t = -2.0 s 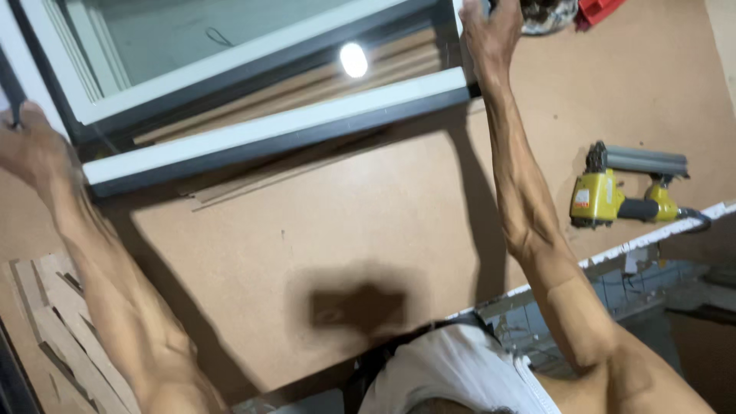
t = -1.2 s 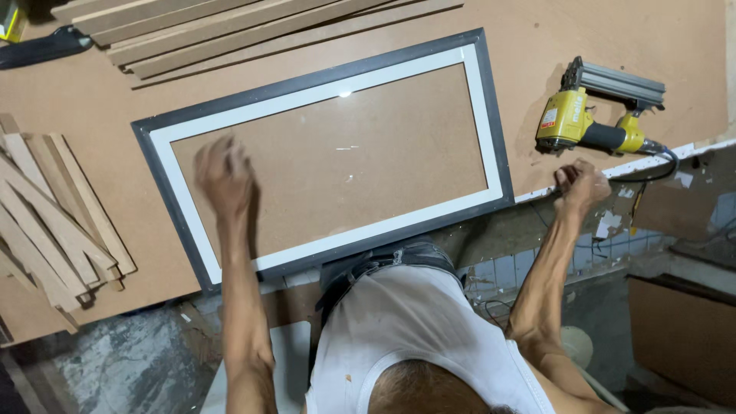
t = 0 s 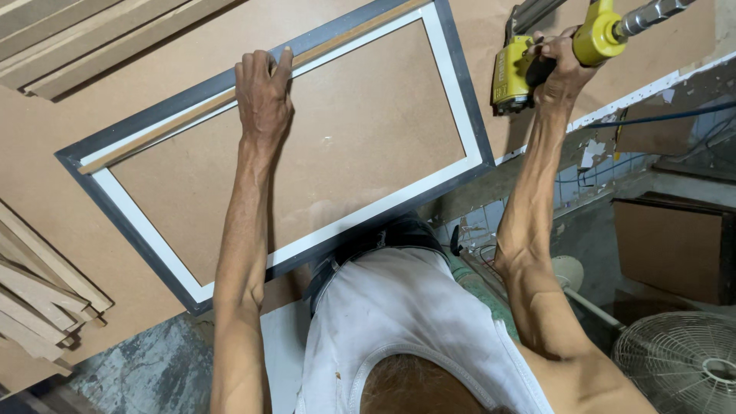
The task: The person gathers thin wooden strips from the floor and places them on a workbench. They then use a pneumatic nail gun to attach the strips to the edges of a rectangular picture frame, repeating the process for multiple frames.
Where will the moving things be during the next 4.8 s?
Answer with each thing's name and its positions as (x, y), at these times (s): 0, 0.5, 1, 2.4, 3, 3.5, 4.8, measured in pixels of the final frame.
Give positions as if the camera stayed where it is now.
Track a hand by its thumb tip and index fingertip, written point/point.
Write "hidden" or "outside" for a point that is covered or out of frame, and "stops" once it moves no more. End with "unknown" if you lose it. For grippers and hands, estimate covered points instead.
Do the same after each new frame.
yellow pneumatic nail gun: (552, 55) (550, 52) (516, 50) (356, 92) (332, 111) (209, 161) (227, 109)
long thin wooden strip: (255, 87) (250, 80) (257, 71) (256, 88) (274, 88) (253, 90) (215, 44)
left hand: (279, 70)/(290, 49) (275, 68)/(281, 55) (293, 60)/(291, 50) (292, 73)/(287, 59) (281, 70)/(291, 66) (184, 121)/(188, 119) (59, 240)/(45, 240)
right hand: (554, 40)/(564, 39) (564, 45)/(580, 39) (541, 51)/(540, 53) (376, 113)/(379, 101) (360, 136)/(361, 125) (253, 174)/(254, 169) (264, 107)/(256, 94)

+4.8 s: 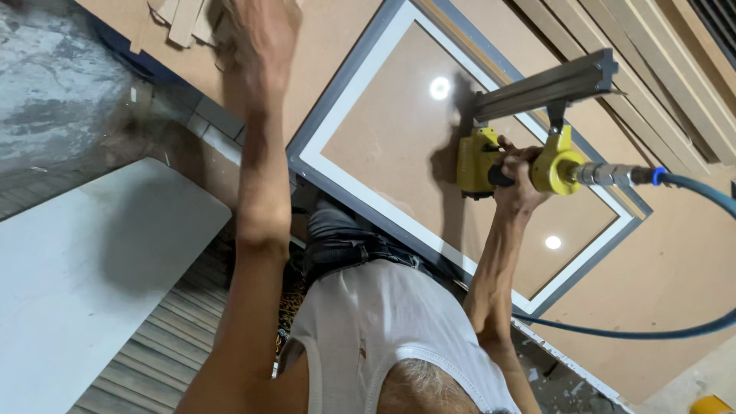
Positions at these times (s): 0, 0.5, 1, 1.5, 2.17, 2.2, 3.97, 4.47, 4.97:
black and white glazed picture frame: (460, 155) (460, 155) (460, 155) (460, 155) (460, 155) (460, 155) hidden (493, 189) (481, 201)
yellow pneumatic nail gun: (520, 144) (511, 132) (519, 126) (483, 54) (464, 91) (458, 97) (614, 330) (622, 339) (616, 341)
short thin wooden strip: hidden (341, 73) (357, 77) (381, 82) (385, 78) (386, 75) (607, 294) stops
left hand: (297, 0)/outside (350, 71)/(347, 59) (359, 78)/(354, 67) (371, 84)/(363, 75) (364, 94)/(361, 78) (362, 97)/(358, 81) unknown
right hand: (513, 161)/(526, 154) (499, 147)/(510, 141) (511, 148)/(521, 140) (485, 88)/(488, 77) (470, 130)/(483, 126) (466, 137)/(477, 132) (604, 336)/(612, 340) (626, 348)/(627, 348) (616, 352)/(620, 352)

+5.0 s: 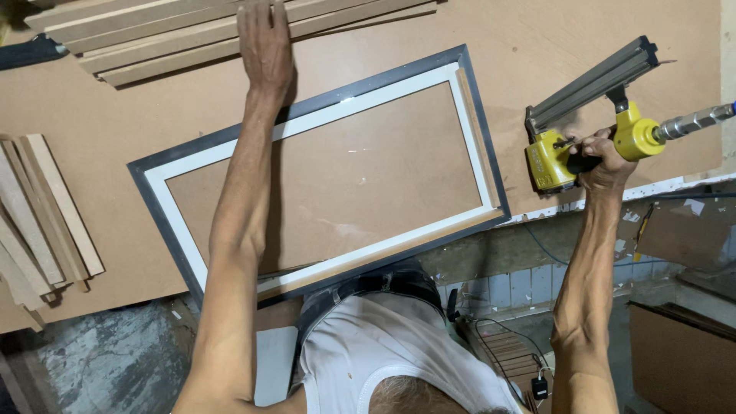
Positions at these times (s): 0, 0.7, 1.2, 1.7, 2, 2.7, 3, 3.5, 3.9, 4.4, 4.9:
yellow pneumatic nail gun: (587, 132) (587, 140) (579, 144) (524, 142) (469, 127) (428, 140) (400, 144) (394, 150) (295, 179) (292, 181) (327, 160)
long thin wooden strip: (270, 41) (281, 129) (287, 126) (284, 125) (276, 130) (269, 134) (280, 134) (289, 131) (260, 130) (265, 129) (253, 115)
long thin wooden strip: (276, 49) (221, 81) stops
left hand: (273, 17)/outside (303, 126)/(313, 109) (310, 121)/(319, 107) (318, 125)/(321, 112) (319, 126)/(325, 114) (315, 127)/(328, 116) (322, 128)/(337, 114) (325, 122)/(340, 109) (228, 154)/(234, 149) (244, 154)/(248, 149) (166, 151)/(147, 135)
right hand: (597, 140)/(602, 136) (595, 142)/(602, 138) (590, 148)/(595, 146) (526, 160)/(533, 156) (470, 139)/(475, 139) (434, 163)/(438, 164) (400, 166)/(403, 159) (396, 173)/(400, 161) (298, 201)/(299, 196) (297, 207)/(297, 206) (337, 176)/(335, 163)

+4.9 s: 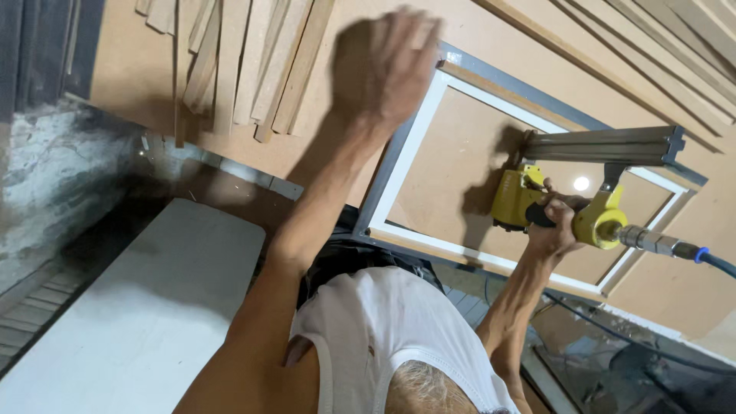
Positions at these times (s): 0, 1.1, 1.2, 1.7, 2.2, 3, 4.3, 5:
black and white glazed picture frame: (523, 182) (523, 182) (523, 182) (523, 182) (523, 182) (523, 182) (523, 182) (503, 171)
yellow pneumatic nail gun: (561, 186) (538, 140) (539, 139) (548, 147) (555, 141) (507, 96) (468, 161) (653, 244)
short thin wooden strip: hidden hidden (359, 98) (400, 144) (397, 147) (400, 150) (387, 173) (419, 136)
right hand: (556, 204)/(571, 197) (524, 149)/(537, 141) (526, 152)/(540, 143) (537, 159)/(548, 151) (555, 158)/(564, 152) (520, 118)/(525, 108) (484, 180)/(489, 171) (656, 256)/(673, 248)

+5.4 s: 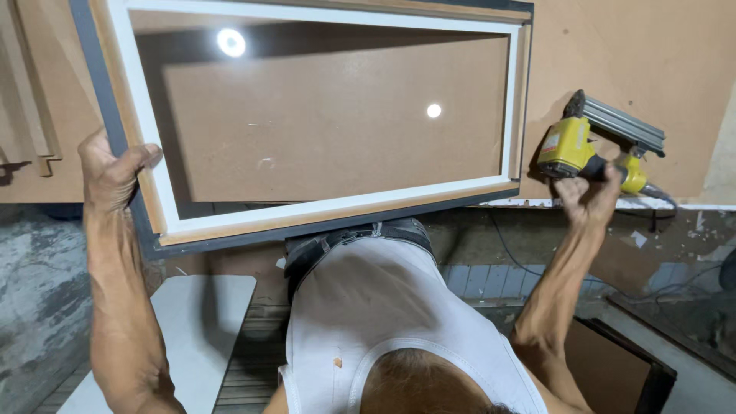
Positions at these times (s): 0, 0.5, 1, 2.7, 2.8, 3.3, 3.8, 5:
black and white glazed picture frame: (328, 115) (290, 81) outside hidden hidden hidden hidden hidden
yellow pneumatic nail gun: (598, 149) (598, 156) (598, 156) (598, 156) (598, 156) (598, 156) (596, 153) (592, 133)
black and white glazed picture frame: hidden hidden hidden outside outside (318, 101) stops
long thin wooden strip: outside outside outside outside outside outside outside (328, 38)
left hand: (156, 147)/(154, 136) (61, 209)/(44, 171) outside outside (87, 12)/(82, 17) (158, 140)/(146, 148) outside (354, 45)/(355, 33)
right hand: (603, 163)/(588, 165) (434, 127)/(415, 126) outside outside (568, 4)/(574, 5) (498, 169)/(510, 163) (611, 154)/(609, 155) (598, 148)/(600, 154)

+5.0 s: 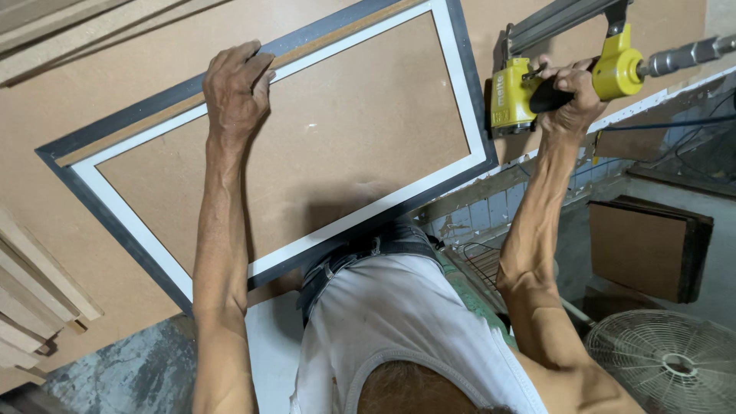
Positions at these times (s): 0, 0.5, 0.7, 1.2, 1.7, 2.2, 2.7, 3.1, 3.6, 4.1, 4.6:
yellow pneumatic nail gun: (558, 71) (451, 55) (439, 52) (438, 47) (337, 88) (336, 95) (190, 161) (175, 166) (213, 144) (207, 116) (186, 124)
long thin wooden strip: (244, 80) (236, 82) (226, 89) (230, 88) (232, 87) (239, 83) (215, 82) (209, 87) (202, 64) stops
short thin wooden strip: (40, 255) (40, 255) (40, 255) (40, 255) (40, 255) (40, 255) (40, 255) (40, 255) (40, 255) (46, 277) (84, 267)
left hand: (274, 70)/(269, 58) (273, 73)/(272, 58) (275, 75)/(271, 61) (276, 74)/(274, 62) (282, 70)/(278, 57) (289, 59)/(292, 52) (164, 119)/(158, 109) (172, 118)/(169, 109) (88, 149)/(78, 139) (85, 211)/(57, 222) (120, 195)/(97, 196)
right hand: (570, 75)/(573, 80) (462, 73)/(467, 77) (459, 72)/(460, 70) (465, 68)/(468, 61) (375, 107)/(377, 99) (374, 110)/(377, 104) (256, 161)/(259, 157) (255, 171)/(257, 167) (272, 142)/(273, 129) (237, 113)/(236, 104) (226, 122)/(217, 111)

